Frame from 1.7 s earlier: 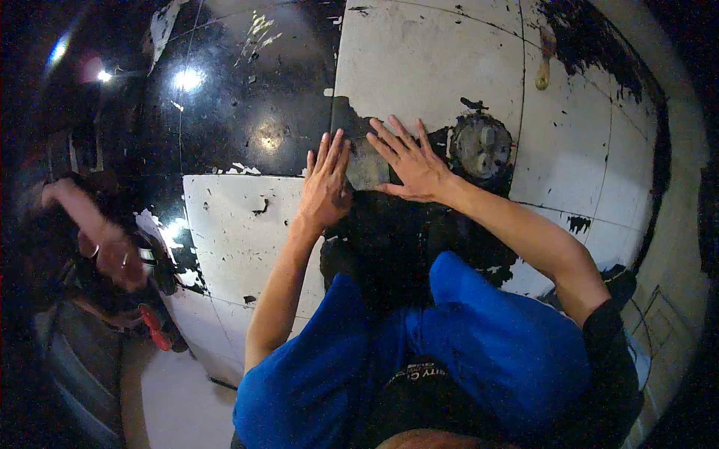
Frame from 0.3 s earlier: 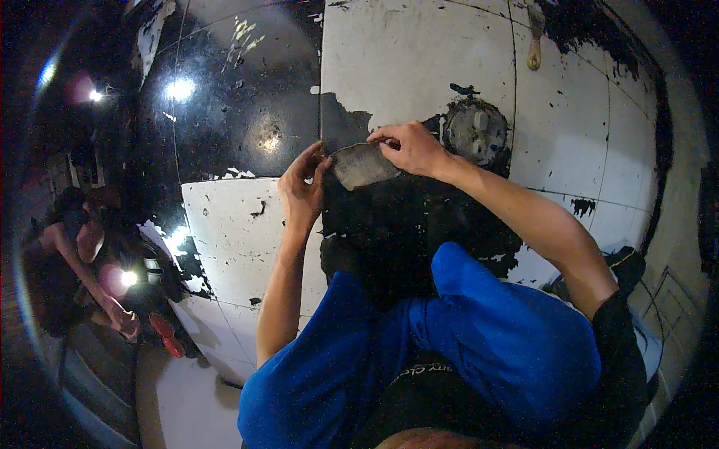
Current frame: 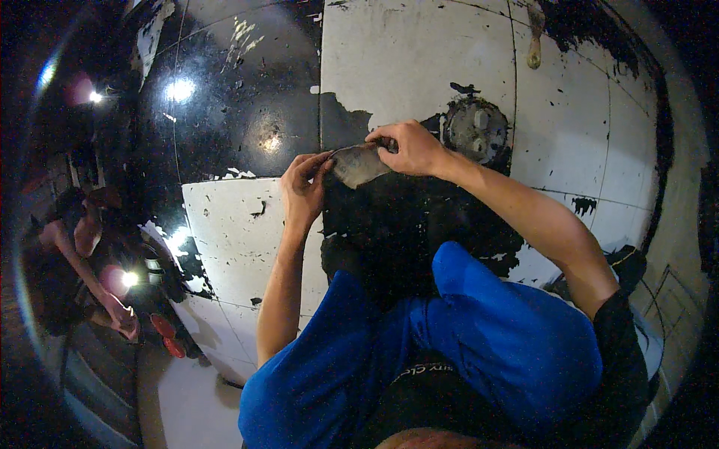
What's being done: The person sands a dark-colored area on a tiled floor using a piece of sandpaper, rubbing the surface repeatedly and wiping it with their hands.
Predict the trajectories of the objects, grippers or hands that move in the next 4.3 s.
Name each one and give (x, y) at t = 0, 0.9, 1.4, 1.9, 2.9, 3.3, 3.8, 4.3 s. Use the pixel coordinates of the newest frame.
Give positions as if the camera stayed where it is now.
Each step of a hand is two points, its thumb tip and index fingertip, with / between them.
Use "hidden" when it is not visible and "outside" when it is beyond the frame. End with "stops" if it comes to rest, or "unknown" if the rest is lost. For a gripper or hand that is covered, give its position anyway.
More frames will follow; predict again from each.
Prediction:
gray-backed piece of sandpaper: (361, 164) (369, 174) (377, 177) (377, 185) (371, 186) (370, 174) (370, 179) (372, 186)
left hand: (329, 159)/(327, 151) (341, 168)/(335, 159) (350, 170)/(346, 163) (355, 177)/(346, 171) (356, 171)/(338, 169) (354, 165)/(345, 161) (350, 167)/(346, 163) (359, 178)/(351, 170)
right hand: (379, 145)/(370, 136) (373, 150)/(373, 144) (376, 156)/(380, 144) (368, 169)/(378, 153) (370, 167)/(369, 156) (372, 158)/(366, 147) (368, 162)/(367, 150) (365, 166)/(368, 153)

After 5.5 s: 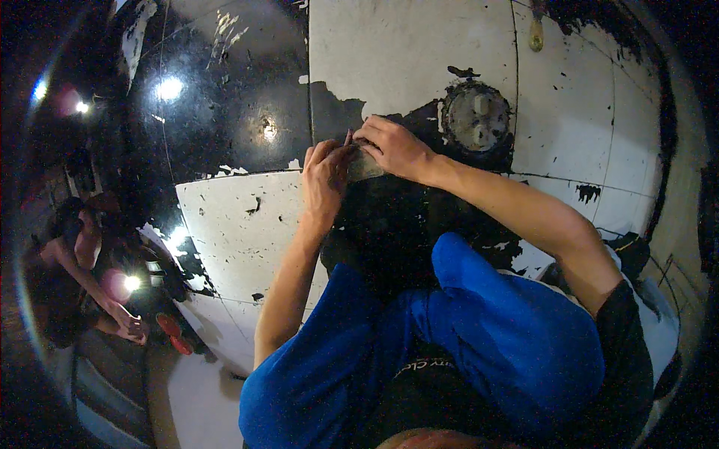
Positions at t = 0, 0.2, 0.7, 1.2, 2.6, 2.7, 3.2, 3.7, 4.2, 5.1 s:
gray-backed piece of sandpaper: (362, 164) (361, 164) (360, 167) (362, 170) (356, 164) (358, 164) (364, 162) (363, 148) (363, 144) (356, 141)
left hand: (344, 154)/(348, 143) (340, 157)/(347, 142) (340, 163)/(350, 140) (338, 174)/(349, 141) (343, 155)/(350, 135) (342, 150)/(347, 129) (348, 147)/(354, 125) (340, 151)/(332, 137) (339, 150)/(330, 139) (343, 145)/(326, 136)
right hand: (362, 143)/(355, 133) (365, 147)/(355, 136) (374, 174)/(355, 143) (373, 176)/(357, 140) (355, 176)/(358, 134) (357, 183)/(365, 144) (387, 190)/(371, 174) (385, 169)/(379, 151) (387, 156)/(380, 142) (352, 132)/(340, 122)

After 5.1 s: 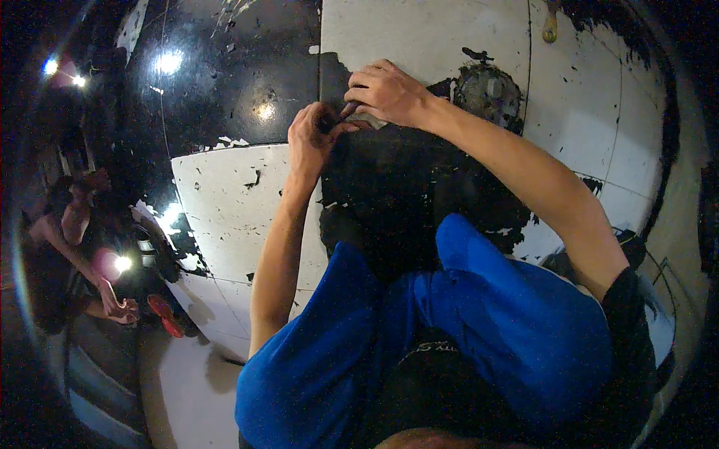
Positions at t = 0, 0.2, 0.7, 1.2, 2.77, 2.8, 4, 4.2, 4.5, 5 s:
gray-backed piece of sandpaper: (364, 116) (368, 117) (367, 119) (361, 124) (363, 128) (363, 128) (362, 134) (366, 132) stops
left hand: (351, 119)/(333, 109) (347, 124)/(340, 113) (344, 126)/(348, 113) (342, 138)/(346, 117) (352, 135)/(348, 115) (352, 135)/(348, 115) (351, 135)/(346, 112) (352, 135)/(345, 110) (353, 133)/(344, 110) (354, 133)/(342, 126)
right hand: (361, 106)/(349, 95) (357, 101)/(354, 88) (367, 97)/(354, 91) (357, 102)/(353, 97) (356, 109)/(346, 103) (356, 110)/(346, 104) (362, 119)/(352, 113) (362, 115)/(359, 105) (375, 125)/(369, 112) (382, 118)/(373, 111)

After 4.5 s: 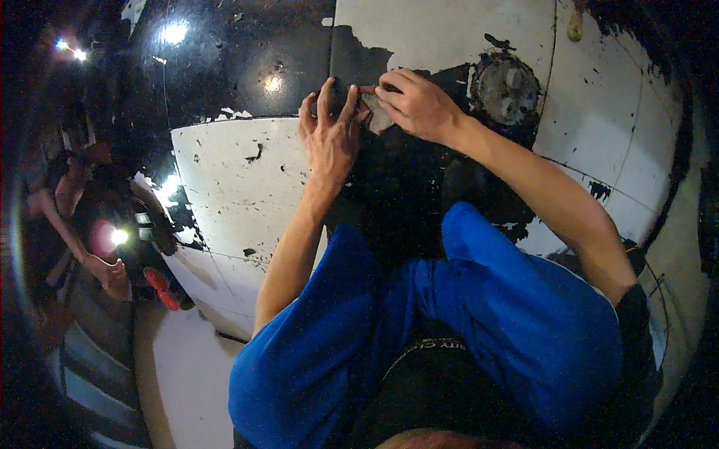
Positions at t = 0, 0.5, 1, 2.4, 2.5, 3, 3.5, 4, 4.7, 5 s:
left hand: (362, 111)/(355, 86) (364, 110)/(351, 103) (363, 110)/(355, 101) (357, 96)/(352, 79) (361, 96)/(353, 82) (360, 95)/(355, 88) (357, 95)/(354, 83) (365, 101)/(368, 85) stops
right hand: (386, 103)/(381, 89) (393, 97)/(385, 89) (385, 101)/(385, 88) (379, 89)/(376, 76) (382, 90)/(377, 78) (383, 93)/(376, 81) (383, 93)/(377, 81) (382, 92)/(376, 81) (386, 94)/(381, 82) (389, 97)/(377, 81)

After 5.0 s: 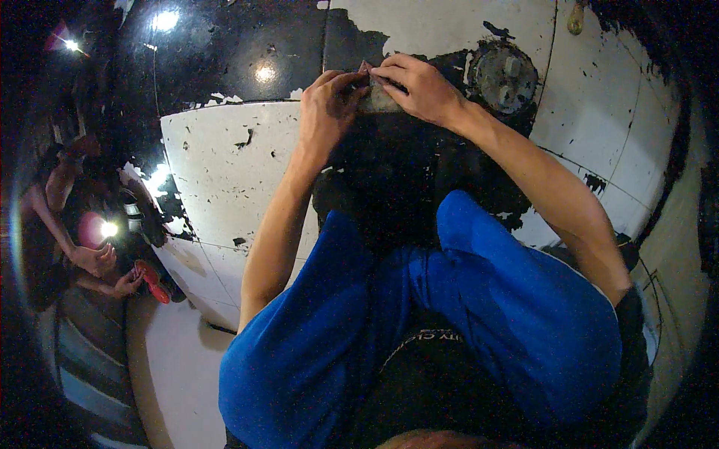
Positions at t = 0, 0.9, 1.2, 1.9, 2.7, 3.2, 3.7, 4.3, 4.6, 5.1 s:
gray-backed piece of sandpaper: (377, 95) (378, 100) (374, 101) (370, 107) (372, 107) (357, 56) (363, 67) (364, 67) (361, 40) (368, 85)
left hand: (363, 85)/(362, 72) (356, 87)/(362, 74) (349, 88)/(362, 71) (350, 119)/(362, 82) (353, 120)/(370, 79) (344, 73)/(352, 31) (356, 84)/(358, 41) (362, 81)/(361, 37) (354, 57)/(357, 11) (363, 99)/(369, 54)
right hand: (384, 83)/(373, 67) (382, 89)/(369, 75) (385, 91)/(371, 80) (388, 106)/(371, 78) (374, 131)/(372, 80) (355, 80)/(360, 28) (361, 94)/(366, 39) (364, 94)/(367, 37) unknown

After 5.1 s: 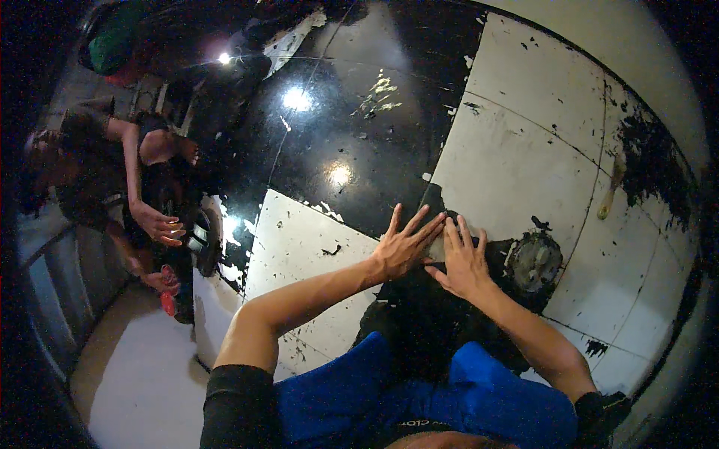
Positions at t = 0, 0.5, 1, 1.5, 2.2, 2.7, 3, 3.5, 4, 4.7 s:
gray-backed piece of sandpaper: (436, 246) (442, 216) (442, 245) (444, 247) (446, 241) (448, 247) (452, 244) (453, 184) (449, 240) (442, 231)
left hand: (428, 255)/(444, 222) (432, 226)/(447, 189) (427, 255)/(446, 224) (427, 257)/(449, 229) (430, 255)/(448, 228) (432, 254)/(451, 231) (433, 257)/(453, 234) (438, 193)/(454, 168) (426, 250)/(451, 224) (433, 260)/(446, 237)
right hand: (428, 264)/(446, 224) (437, 235)/(452, 191) (442, 256)/(450, 223) (457, 228)/(451, 223) (451, 238)/(454, 225) (454, 248)/(456, 237) (459, 249)/(456, 239) (461, 184)/(458, 176) (453, 245)/(455, 233) (450, 261)/(451, 246)

